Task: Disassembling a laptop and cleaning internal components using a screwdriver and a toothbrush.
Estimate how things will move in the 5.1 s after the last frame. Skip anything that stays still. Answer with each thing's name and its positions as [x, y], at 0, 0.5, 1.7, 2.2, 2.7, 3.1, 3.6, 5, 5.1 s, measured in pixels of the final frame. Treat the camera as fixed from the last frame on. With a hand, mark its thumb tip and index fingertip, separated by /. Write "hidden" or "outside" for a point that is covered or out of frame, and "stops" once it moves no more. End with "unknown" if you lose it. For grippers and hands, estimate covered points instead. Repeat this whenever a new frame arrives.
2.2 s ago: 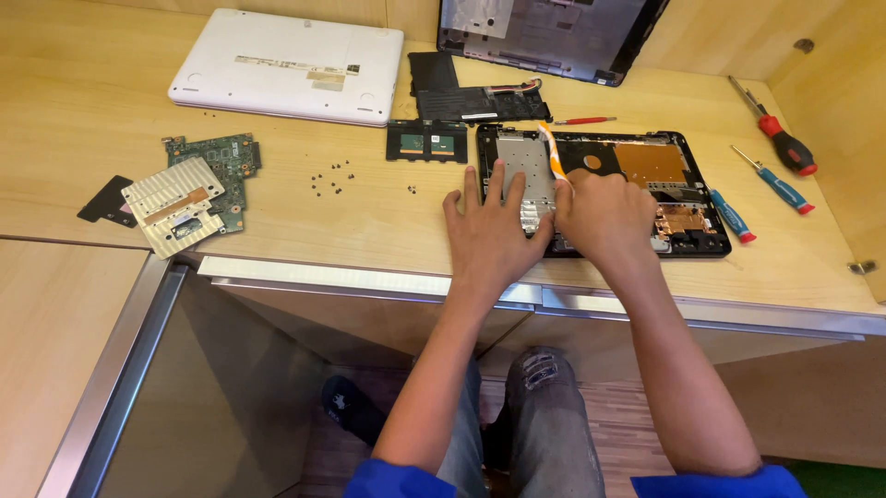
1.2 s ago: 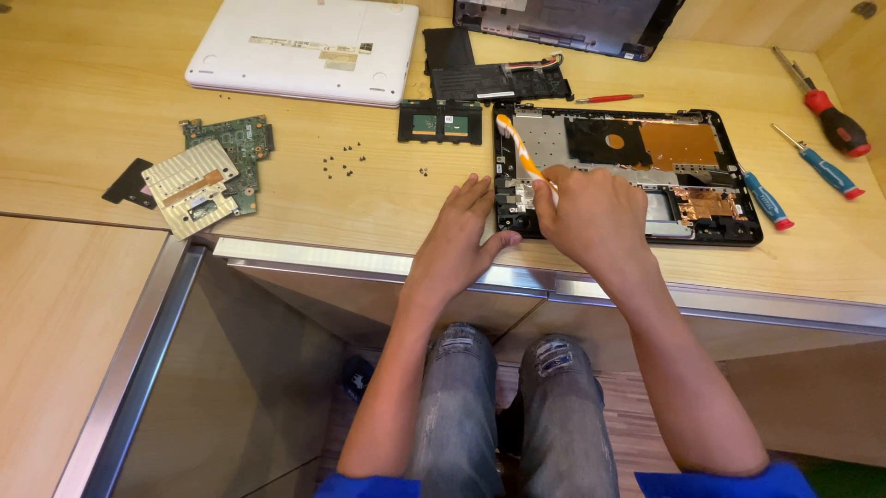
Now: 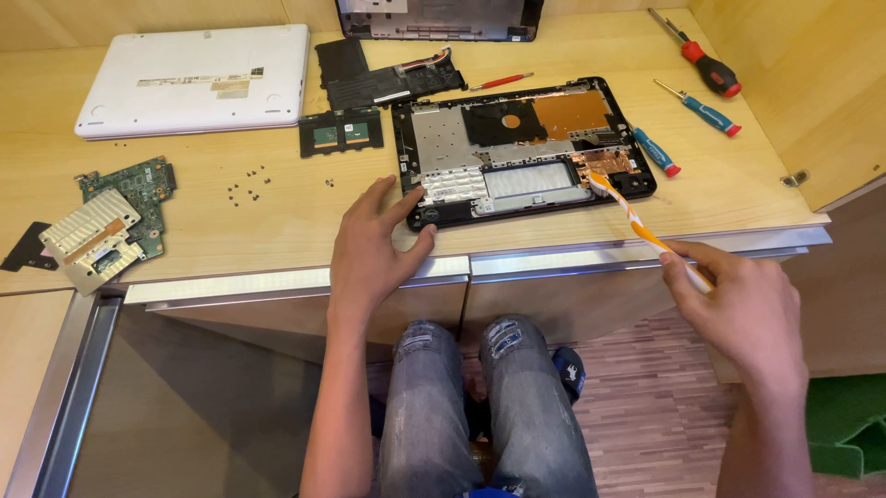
orange and white toothbrush: [644, 231] [505, 256] [610, 217] [705, 166] [692, 120] stops
small blue screwdriver with red cap: [651, 147] [651, 147] [651, 147] [651, 147] [651, 147] [658, 145] [657, 145] [688, 148] [685, 154]
left hand: [430, 229]/[423, 191] [433, 234]/[417, 194] [435, 227]/[409, 215] stops
right hand: [670, 260]/[670, 248] [529, 291]/[529, 280] [643, 258]/[649, 242] [715, 193]/[734, 190] [664, 166]/[682, 140] [662, 175]/[665, 151] [665, 176]/[669, 155] [706, 169]/[712, 159] [706, 169]/[711, 163]

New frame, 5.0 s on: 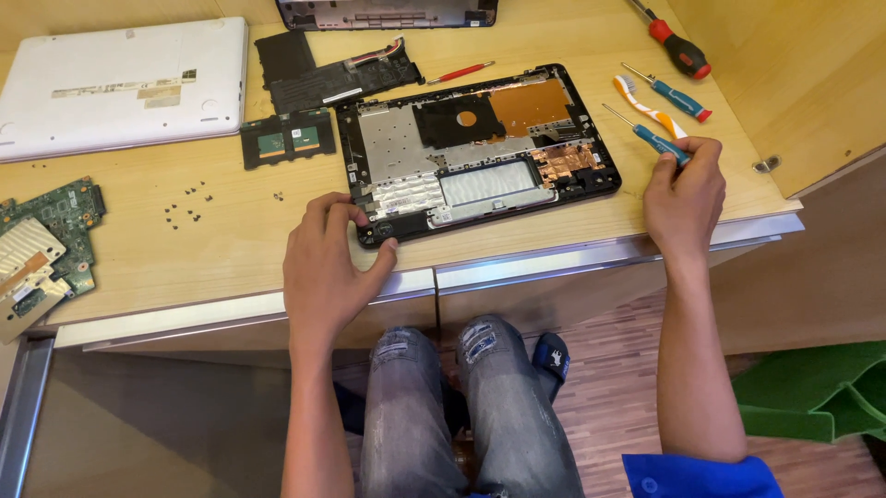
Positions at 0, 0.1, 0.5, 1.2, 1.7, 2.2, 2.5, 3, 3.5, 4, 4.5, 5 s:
small blue screwdriver with red cap: [652, 138] [649, 145] [641, 145] [679, 170] [666, 181] [652, 167] [635, 145] [637, 151] [644, 155] [645, 155] stops
right hand: [672, 160]/[678, 149] [672, 159]/[677, 153] [659, 161]/[654, 156] [679, 173]/[684, 172] [669, 183]/[671, 180] [659, 169]/[664, 167] [637, 150]/[645, 156] [621, 171]/[633, 174] [629, 162]/[642, 169] [638, 158]/[647, 173] [645, 155]/[659, 169] [639, 154]/[651, 167]

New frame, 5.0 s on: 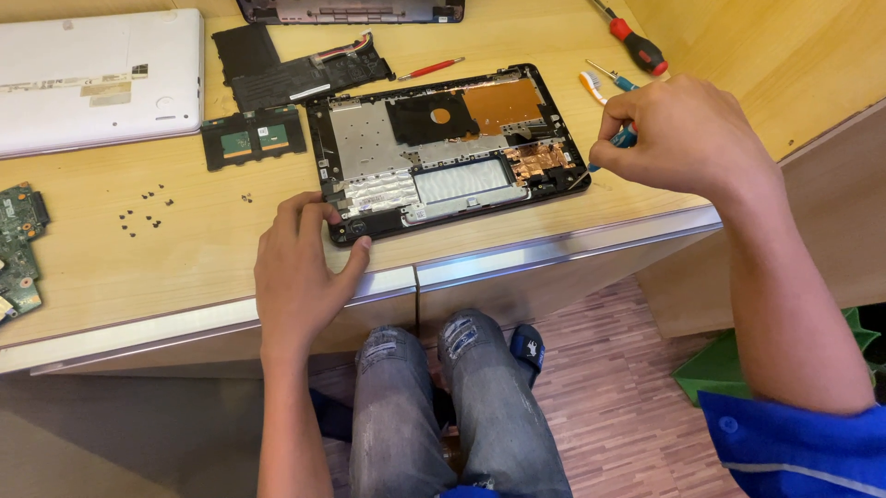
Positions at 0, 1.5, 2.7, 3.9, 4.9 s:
small blue screwdriver with red cap: [616, 142] [601, 160] [597, 136] [620, 193] [602, 222]
left hand: [360, 240]/[337, 224] [361, 240]/[338, 224] [453, 214]/[428, 193] [553, 193]/[552, 162] [552, 193]/[551, 161]
right hand: [606, 145]/[618, 158] [612, 134]/[606, 165] [599, 111]/[619, 142] [636, 188]/[637, 206] [602, 232]/[605, 229]

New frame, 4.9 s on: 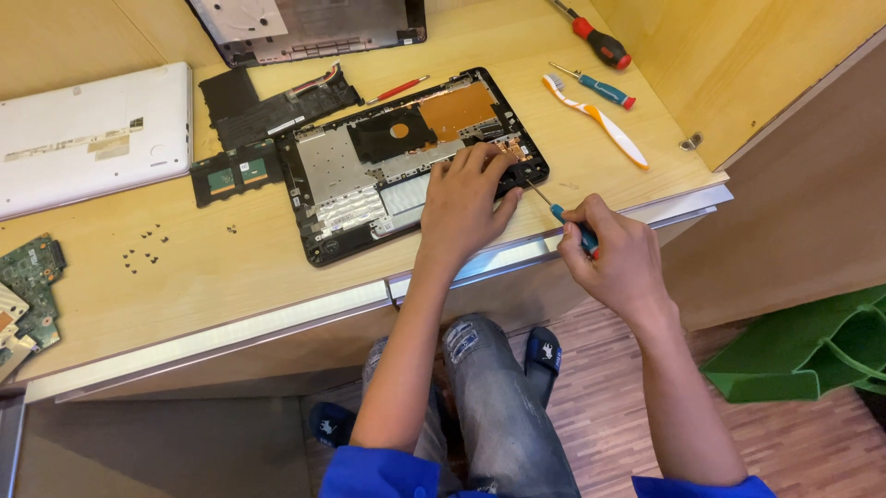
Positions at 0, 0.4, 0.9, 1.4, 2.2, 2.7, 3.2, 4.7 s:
small blue screwdriver with red cap: [565, 219] [581, 186] [531, 142] [534, 149] [559, 148] [529, 128] [546, 146] [568, 201]
right hand: [566, 228]/[569, 225] [576, 182]/[580, 186] [528, 108]/[554, 101] [533, 115]/[544, 144] [563, 124]/[558, 153] [509, 101]/[499, 125] [526, 137]/[514, 153] [576, 191]/[594, 229]

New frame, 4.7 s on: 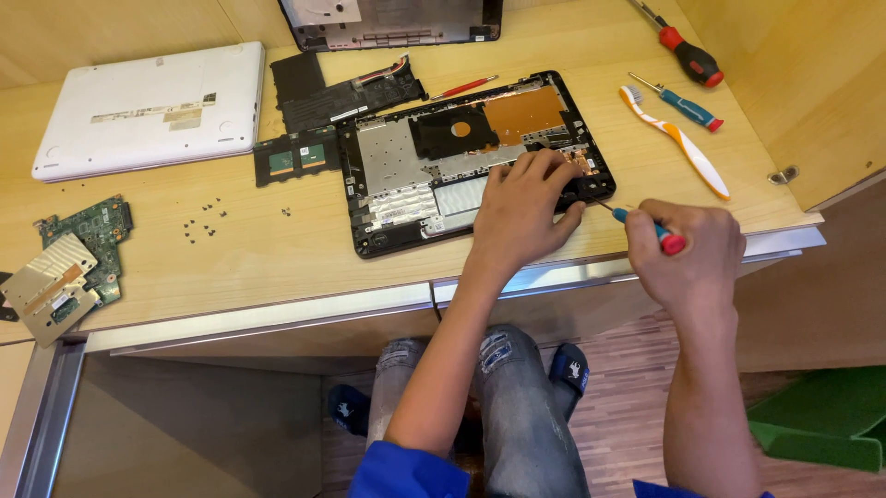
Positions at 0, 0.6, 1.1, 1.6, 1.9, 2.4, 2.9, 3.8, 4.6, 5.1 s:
small blue screwdriver with red cap: [637, 223] [622, 149] [621, 116] [663, 151] [668, 199] [671, 158] [671, 152] [659, 140] [677, 175] [652, 145]
right hand: [648, 213]/[663, 256] [628, 126]/[609, 164] [596, 131]/[580, 155] [619, 151]/[599, 158] [623, 177]/[596, 167] [628, 154]/[598, 157] [632, 154]/[599, 152] [627, 146]/[592, 148] [631, 163]/[597, 157] [615, 152]/[587, 154]

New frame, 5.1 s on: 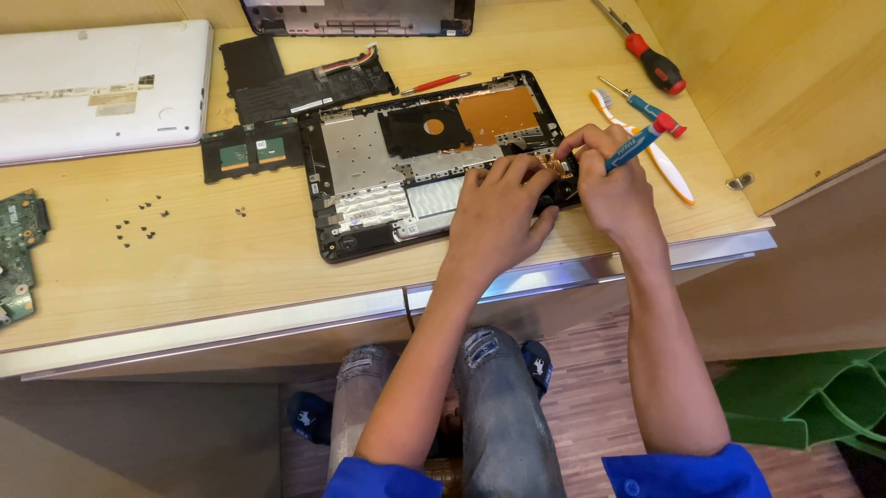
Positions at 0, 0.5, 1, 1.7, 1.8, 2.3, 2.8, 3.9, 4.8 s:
small blue screwdriver with red cap: [626, 151] [608, 130] [623, 138] [619, 171] [629, 167] [590, 143] [606, 160] [625, 150] [612, 238]
right hand: [590, 157]/[561, 157] [572, 147]/[544, 136] [594, 137]/[609, 111] [640, 121]/[626, 177] [664, 116]/[641, 169] [618, 47]/[611, 97] [641, 81]/[618, 125] [675, 72]/[646, 114] [689, 245]/[641, 271]

